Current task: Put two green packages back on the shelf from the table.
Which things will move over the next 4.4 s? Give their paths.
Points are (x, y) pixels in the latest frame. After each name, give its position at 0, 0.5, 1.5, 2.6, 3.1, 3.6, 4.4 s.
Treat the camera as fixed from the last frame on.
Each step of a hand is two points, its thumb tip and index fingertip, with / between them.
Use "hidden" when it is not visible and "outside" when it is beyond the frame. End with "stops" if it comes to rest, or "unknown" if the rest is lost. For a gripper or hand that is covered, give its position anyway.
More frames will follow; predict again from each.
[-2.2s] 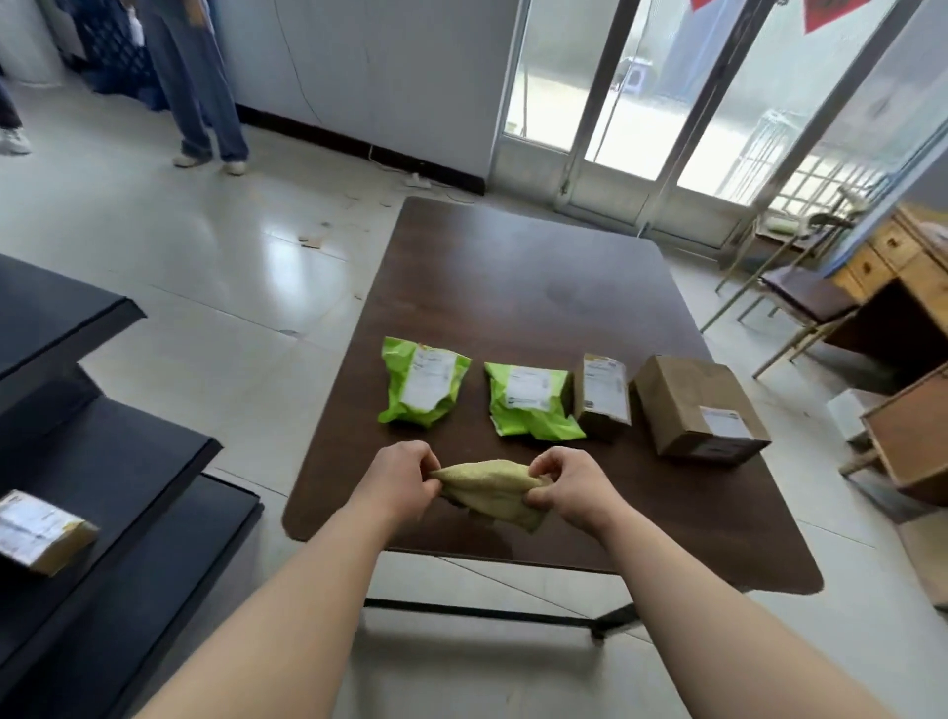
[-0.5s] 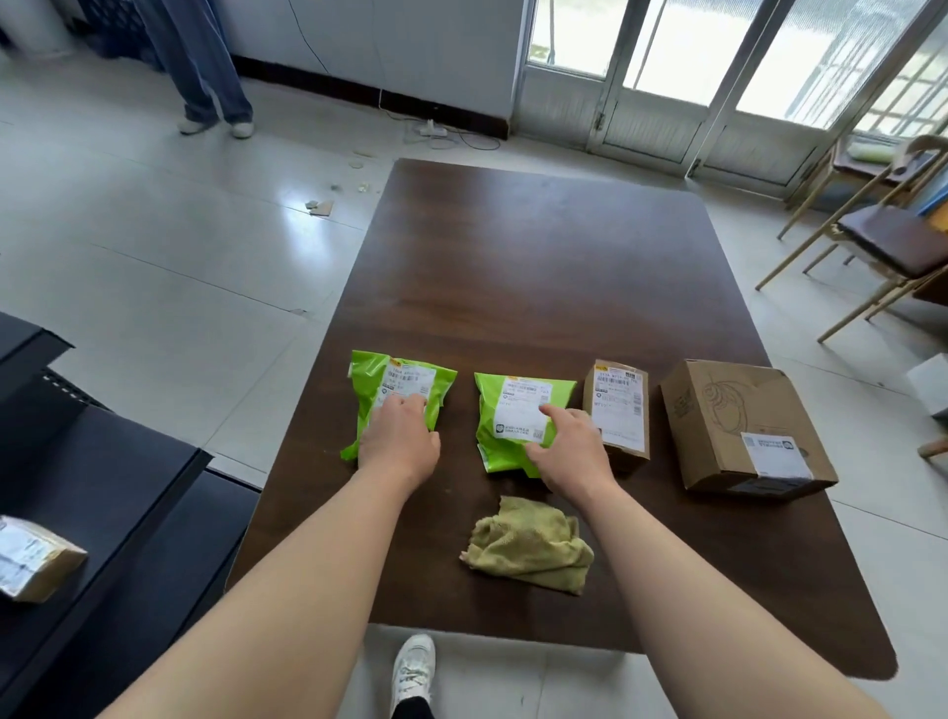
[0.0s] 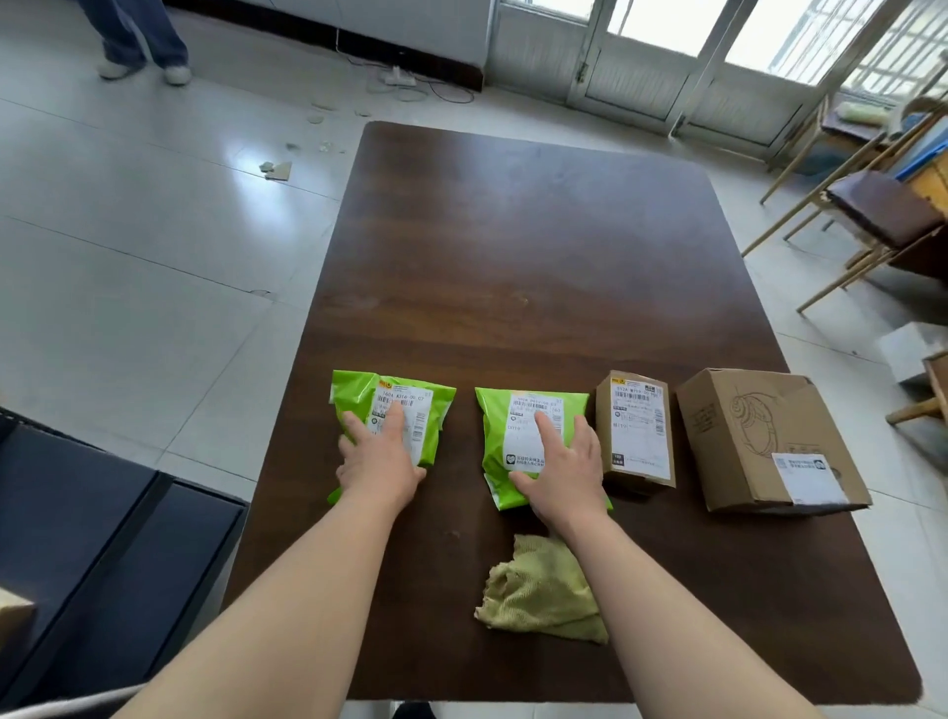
green mailer package with white label: (390, 426) (391, 406) (310, 435) hidden hidden outside outside
green mailer package with white label: (533, 442) (536, 442) (485, 396) outside outside outside outside
left hand: (423, 465)/(394, 401) (398, 433)/(382, 377) (330, 466)/(293, 411) unknown
right hand: (515, 465)/(542, 407) (503, 459)/(524, 402) (492, 421)/(473, 374) outside unknown

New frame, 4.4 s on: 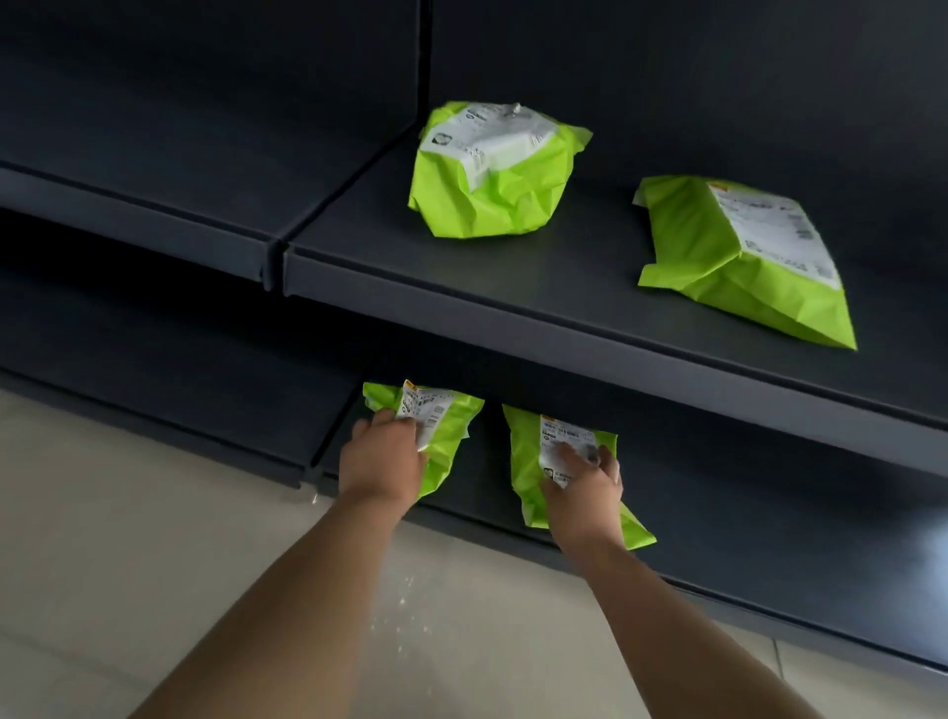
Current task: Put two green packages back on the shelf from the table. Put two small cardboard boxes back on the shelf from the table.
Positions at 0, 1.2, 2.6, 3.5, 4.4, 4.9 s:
green mailer package with white label: (422, 427) (440, 411) stops
green mailer package with white label: (566, 467) (465, 428) stops
left hand: (423, 442)/(415, 423) (477, 475)/(479, 458) unknown
right hand: (550, 477)/(562, 437) (613, 506)/(614, 471) unknown

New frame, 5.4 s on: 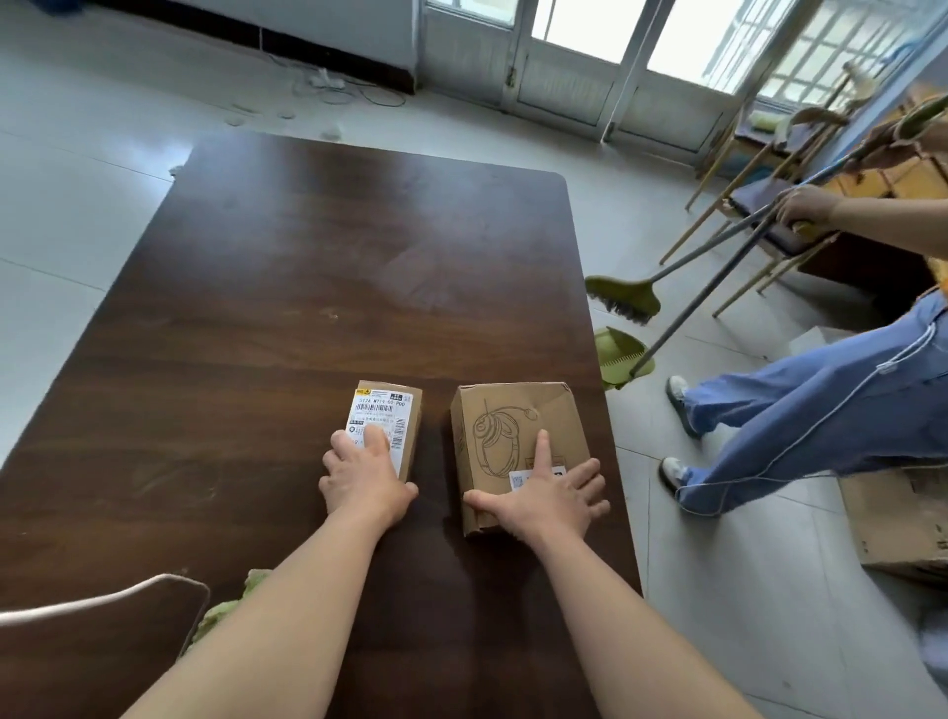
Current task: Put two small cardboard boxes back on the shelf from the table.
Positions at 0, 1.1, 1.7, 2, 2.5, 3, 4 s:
small narrow cardboard box with white label: (382, 430) outside outside outside outside outside outside
wider cardboard box with printed drawing: (520, 449) (17, 566) outside outside outside outside outside
left hand: (413, 480)/(375, 440) outside unknown
right hand: (465, 486)/(548, 428) outside unknown

